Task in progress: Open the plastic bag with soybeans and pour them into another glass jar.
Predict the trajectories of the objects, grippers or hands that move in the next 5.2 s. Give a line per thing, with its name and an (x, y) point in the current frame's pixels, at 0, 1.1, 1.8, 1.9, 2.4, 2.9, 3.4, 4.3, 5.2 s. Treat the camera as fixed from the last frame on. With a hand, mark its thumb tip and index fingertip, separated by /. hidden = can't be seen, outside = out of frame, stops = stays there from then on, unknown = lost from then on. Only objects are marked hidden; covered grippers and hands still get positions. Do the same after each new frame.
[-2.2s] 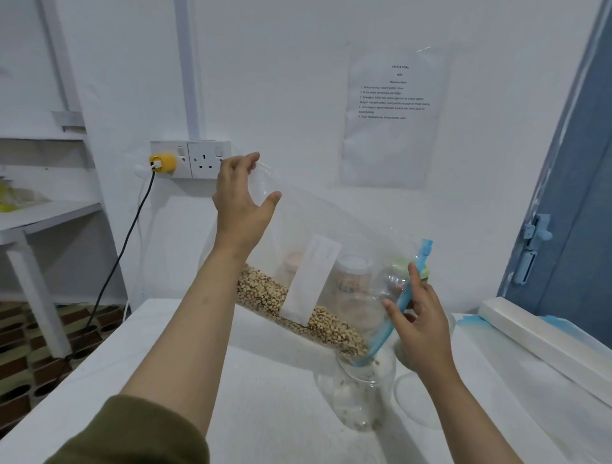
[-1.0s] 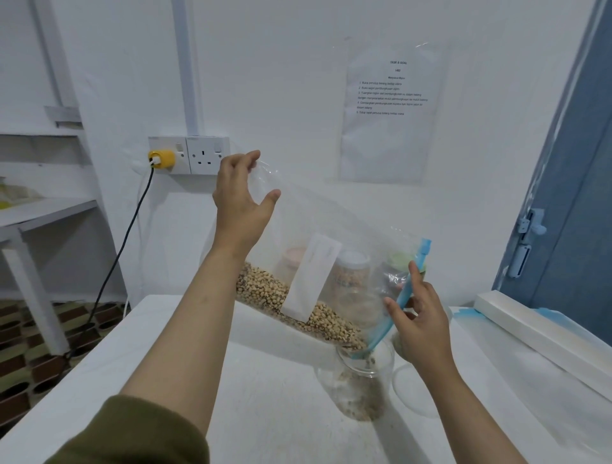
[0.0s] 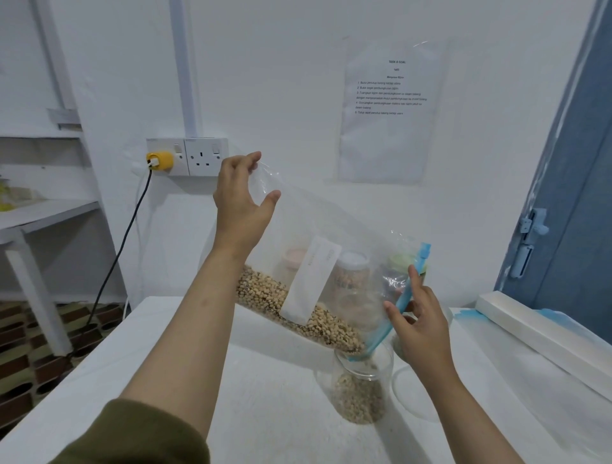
left hand: (280, 191)/(261, 155) (284, 192)/(266, 156) (283, 192)/(267, 157) (283, 192)/(267, 157) (283, 191)/(266, 156) (284, 190)/(268, 156) (285, 191)/(268, 156) (289, 190)/(273, 155) (296, 187)/(282, 152)

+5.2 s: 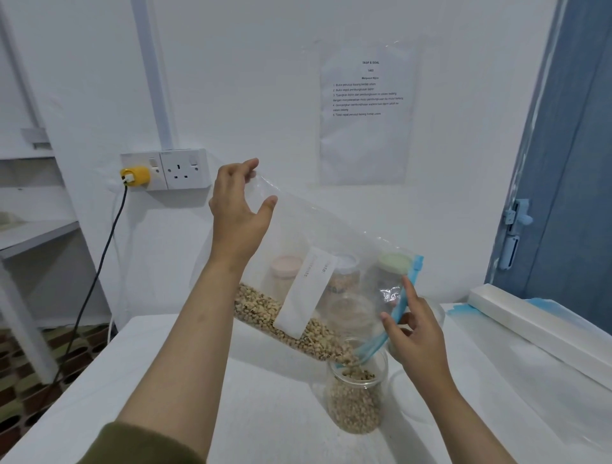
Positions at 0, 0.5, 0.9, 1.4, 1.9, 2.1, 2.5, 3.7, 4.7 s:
left hand: (274, 196)/(258, 161) (275, 195)/(258, 160) (276, 195)/(260, 160) (278, 195)/(262, 161) (279, 195)/(262, 159) (279, 196)/(262, 160) (280, 195)/(263, 158) (282, 192)/(265, 156) (288, 189)/(273, 153)

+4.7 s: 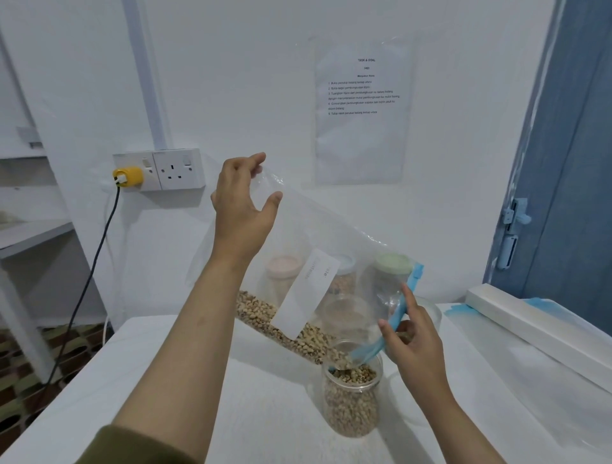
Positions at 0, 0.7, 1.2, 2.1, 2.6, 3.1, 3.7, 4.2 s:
left hand: (280, 191)/(264, 154) (275, 194)/(259, 157) (275, 196)/(259, 158) (281, 190)/(266, 151) (284, 192)/(268, 154) (288, 192)/(274, 153) (285, 195)/(259, 151) (262, 280)/(226, 253)
right hand: (382, 323)/(403, 284) (381, 323)/(402, 284) (381, 324)/(402, 286) (384, 324)/(406, 286) (361, 311)/(351, 288) (342, 259)/(329, 232) (332, 269)/(339, 223) (337, 269)/(341, 228)

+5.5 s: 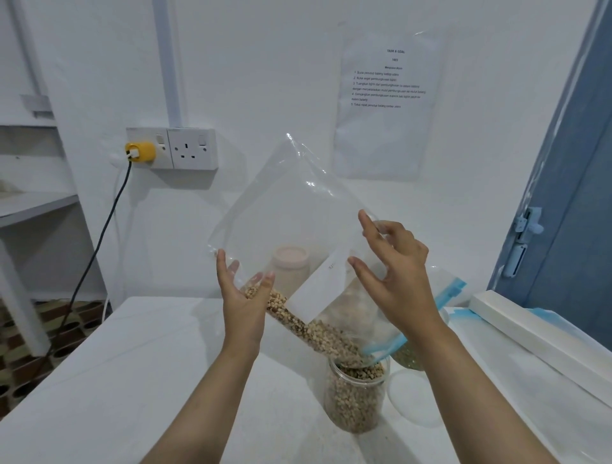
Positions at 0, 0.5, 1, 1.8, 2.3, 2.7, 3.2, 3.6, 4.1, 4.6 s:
left hand: (270, 272)/(221, 247) (270, 268)/(221, 242) (270, 265)/(224, 238) (273, 260)/(229, 231) (273, 264)/(229, 232) (263, 254)/(222, 228) (252, 253)/(225, 226) (249, 252)/(225, 225) (250, 247)/(228, 225) (260, 245)/(236, 221)
right hand: (355, 255)/(366, 212) (353, 255)/(364, 209) (355, 258)/(366, 213) (358, 258)/(372, 213) (362, 254)/(377, 209) (362, 251)/(373, 213) (360, 250)/(372, 213) (362, 249)/(374, 211) (361, 247)/(374, 210) (368, 247)/(382, 207)

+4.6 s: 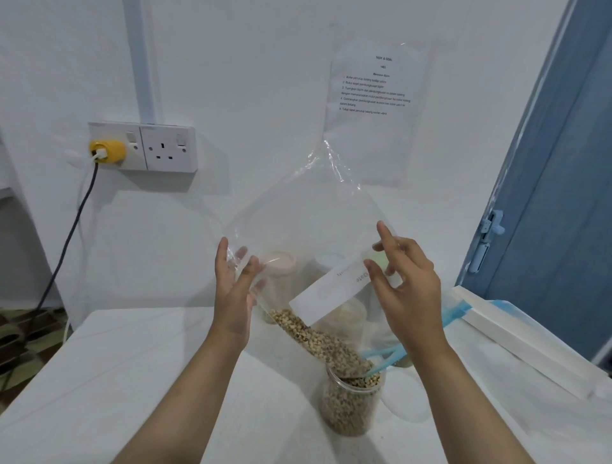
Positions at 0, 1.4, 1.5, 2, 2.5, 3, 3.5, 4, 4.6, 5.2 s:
clear plastic zip bag with blue seal: (333, 267) (334, 262) (334, 262) (335, 262) (336, 261) (343, 263) (361, 267) (372, 270) stops
left hand: (259, 259)/(229, 232) (267, 272)/(227, 232) (267, 274)/(228, 233) (268, 271)/(229, 229) (266, 271)/(228, 228) (272, 265)/(238, 219) (290, 254)/(256, 211) (313, 285)/(291, 246) (316, 281)/(294, 242) (318, 274)/(297, 234)
right hand: (371, 261)/(385, 222) (376, 253)/(396, 212) (375, 253)/(398, 212) (380, 251)/(400, 210) (380, 251)/(402, 209) (392, 256)/(417, 216) (404, 266)/(419, 229) (417, 271)/(434, 233) (420, 271)/(439, 234) (422, 270)/(439, 235)

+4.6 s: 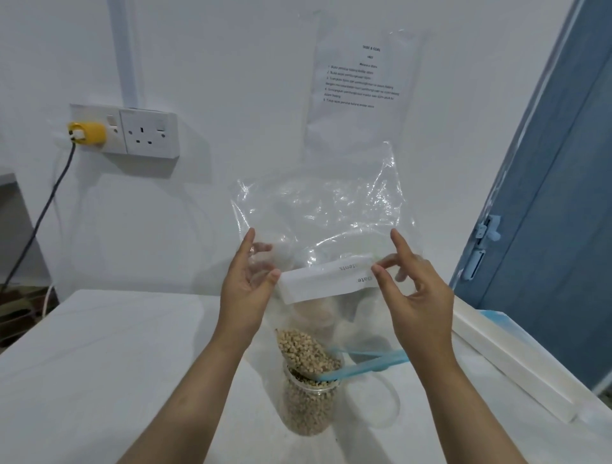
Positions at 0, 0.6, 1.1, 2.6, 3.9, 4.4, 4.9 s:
clear plastic zip bag with blue seal: (331, 265) (333, 265) (338, 264) (355, 263) (359, 287) (366, 287) (368, 289)
left hand: (276, 273)/(254, 232) (279, 266)/(258, 224) (284, 261)/(263, 219) (299, 252)/(288, 205) (312, 324)/(318, 285) (313, 318)/(318, 276) (307, 338)/(316, 284)
right hand: (376, 268)/(397, 230) (380, 268)/(398, 232) (387, 268)/(403, 235) (408, 268)/(429, 238) (384, 310)/(408, 261) (391, 301)/(397, 275) (398, 299)/(405, 274)

